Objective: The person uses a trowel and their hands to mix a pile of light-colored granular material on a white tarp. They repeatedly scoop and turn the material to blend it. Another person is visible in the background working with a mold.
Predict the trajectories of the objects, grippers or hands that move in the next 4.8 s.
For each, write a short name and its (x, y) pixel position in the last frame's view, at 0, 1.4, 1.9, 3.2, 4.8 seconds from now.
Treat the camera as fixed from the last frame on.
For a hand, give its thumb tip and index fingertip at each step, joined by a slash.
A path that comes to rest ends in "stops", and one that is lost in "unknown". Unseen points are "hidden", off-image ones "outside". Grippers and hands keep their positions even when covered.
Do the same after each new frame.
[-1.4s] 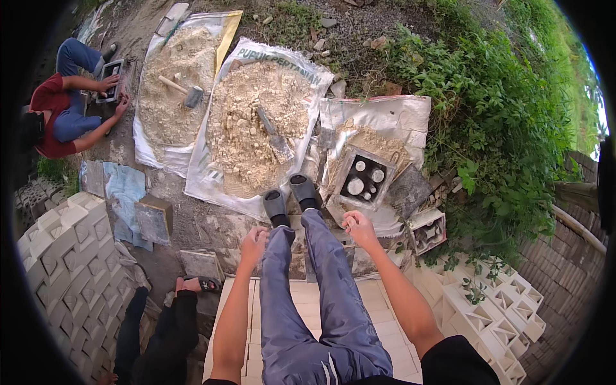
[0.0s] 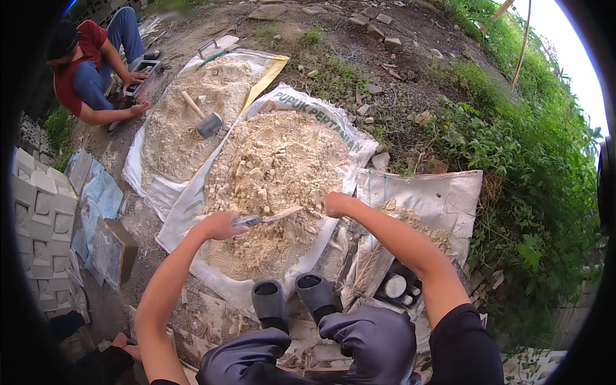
flat metal trowel with wide blade: (306, 207) (291, 214) (284, 213) (262, 188) (278, 195)
narrow flat metal trowel: (248, 220) (207, 225) (209, 221) (206, 212) (206, 212)
left hand: (247, 230)/(238, 224) (234, 252)/(217, 248) (225, 245)/(218, 244) (239, 238)/(234, 221) (246, 208)/(242, 206)
right hand: (331, 211)/(330, 210) (306, 229)/(307, 236) (306, 229)/(312, 242) (297, 210)/(309, 224) (315, 228)/(324, 241)

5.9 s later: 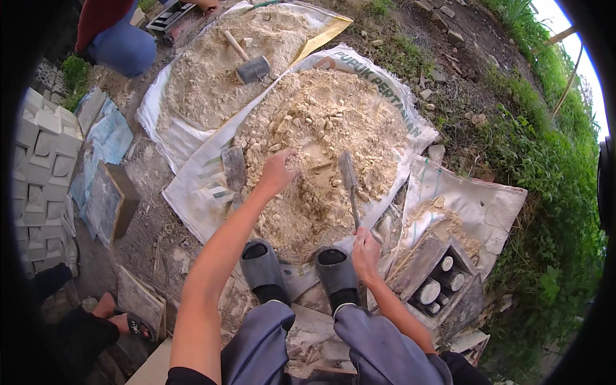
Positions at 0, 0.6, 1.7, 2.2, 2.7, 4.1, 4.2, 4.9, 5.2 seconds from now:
flat metal trowel with wide blade: (349, 180) (356, 147) (334, 190) (339, 146) (342, 163) (325, 189) (326, 189) (329, 193) (360, 187)
left hand: (296, 173)/(294, 154) (286, 196)/(279, 173) (298, 172)/(294, 164) (261, 157)/(260, 153) (275, 169)/(275, 157) (263, 168)/(261, 160) (272, 169)/(270, 160) (301, 173)/(295, 163) (288, 159)/(289, 143)
right hand: (354, 229)/(351, 237) (360, 206)/(355, 220) (355, 229)/(359, 246) (353, 204)/(354, 220) (362, 211)/(366, 230) (346, 224)/(353, 237) (349, 226)/(356, 238) (354, 230)/(361, 245) (376, 233)/(376, 250)

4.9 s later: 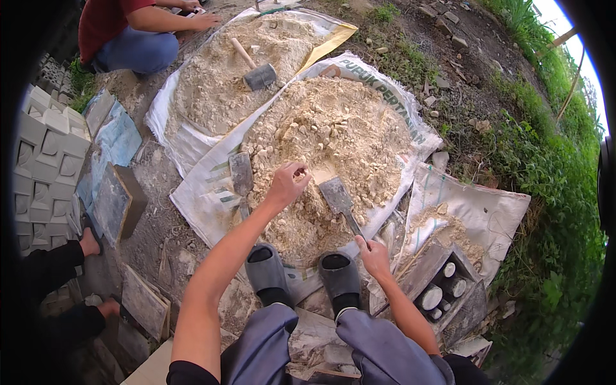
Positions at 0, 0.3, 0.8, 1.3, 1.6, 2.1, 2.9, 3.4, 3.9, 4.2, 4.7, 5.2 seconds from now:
flat metal trowel with wide blade: (338, 199) (369, 193) (336, 206) (350, 187) (335, 200) (338, 195) (335, 185) (364, 151) (352, 176) (339, 194) (399, 175) (377, 191)
left hand: (311, 178)/(306, 169) (299, 165)/(300, 149) (293, 152)/(292, 130) (298, 144)/(284, 138) (294, 139)/(280, 135) (303, 151)/(299, 148) (304, 172)/(302, 164) (286, 170)/(288, 162) (287, 176)/(291, 166) (292, 172)/(294, 163) (365, 233)/(376, 214) (338, 191)/(340, 174)
right hand: (361, 236)/(367, 251) (382, 239)/(383, 256) (356, 245)/(360, 262) (363, 231)/(362, 252) (350, 239)/(354, 256) (350, 229)/(346, 242) (351, 212)/(357, 228) (367, 198)/(364, 215) (366, 214)/(368, 235) (352, 221)/(356, 239) (403, 209)/(397, 233) (386, 223)/(381, 246)

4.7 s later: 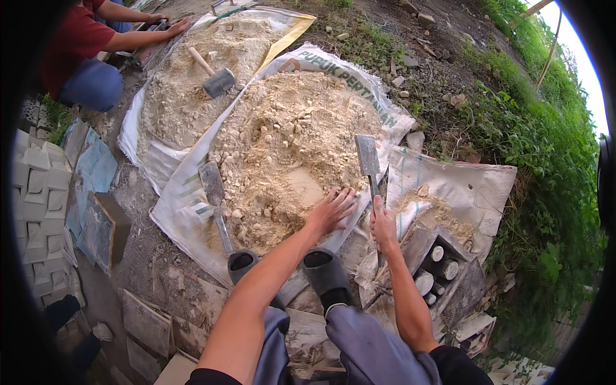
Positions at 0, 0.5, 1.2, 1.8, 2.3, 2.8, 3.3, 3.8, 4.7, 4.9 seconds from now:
flat metal trowel with wide blade: (369, 163) (349, 181) (316, 193) (307, 196) (317, 195) (332, 188) (333, 190) (297, 189) (308, 199) (321, 190)
left hand: (344, 225)/(352, 204) (308, 187)/(308, 170) (277, 199)/(265, 173) (245, 179)/(244, 170) (276, 204)/(254, 178) (266, 209)/(264, 188) (293, 192)/(291, 175) (251, 218)/(248, 205) (254, 200)/(251, 190) (281, 185)/(277, 174)
right hand: (378, 197)/(375, 222) (362, 213)/(361, 237) (339, 222)/(348, 239) (332, 220)/(343, 237) (340, 218)/(351, 235) (352, 220)/(356, 241) (353, 220)/(358, 242) (322, 210)/(333, 226) (331, 225)/(340, 242) (341, 220)/(348, 240)

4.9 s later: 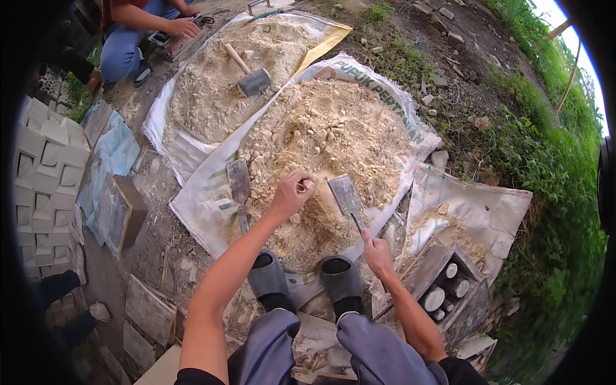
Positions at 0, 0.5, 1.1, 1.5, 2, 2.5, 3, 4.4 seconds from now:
flat metal trowel with wide blade: (346, 199) (335, 177) (333, 169) (360, 187) (339, 206) (334, 197) (339, 196) (337, 206)
left hand: (309, 191)/(306, 179) (296, 211)/(291, 200) (296, 213)/(291, 201) (321, 195)/(319, 183) (276, 192)/(273, 180) (275, 178)/(274, 164) (283, 178)/(286, 167) (304, 146)/(312, 137)
right hand: (364, 230)/(367, 251) (353, 207)/(360, 230) (349, 209)/(354, 229) (372, 225)/(374, 248) (358, 233)/(365, 250) (354, 223)/(362, 240) (358, 226)/(362, 245) (352, 231)/(358, 249)

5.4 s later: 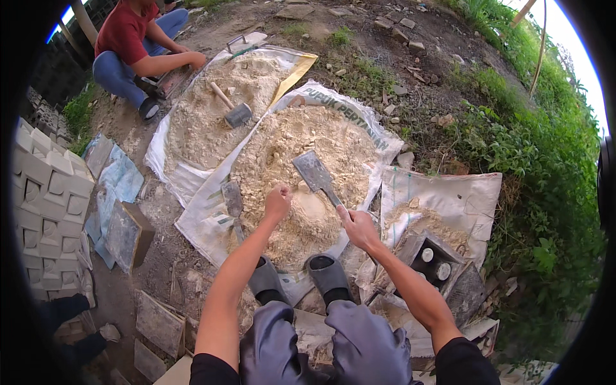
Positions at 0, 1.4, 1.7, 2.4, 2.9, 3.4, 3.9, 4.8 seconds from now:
flat metal trowel with wide blade: (316, 176) (321, 211) (316, 211) (317, 211) (335, 211) (326, 161) (318, 165) (330, 145)
left hand: (296, 196)/(292, 191) (280, 180)/(278, 164) (295, 165)/(297, 138) (293, 158)/(286, 141) (308, 204)/(309, 188) (279, 205)/(272, 193) (278, 193)/(271, 191) (255, 188)/(253, 184)
right hand: (342, 207)/(353, 226) (336, 227)/(342, 242) (333, 234)/(339, 249) (333, 234)/(338, 250) (358, 233)/(366, 248) (338, 205)/(343, 224) (337, 202)/(346, 221) (343, 192)/(349, 216)

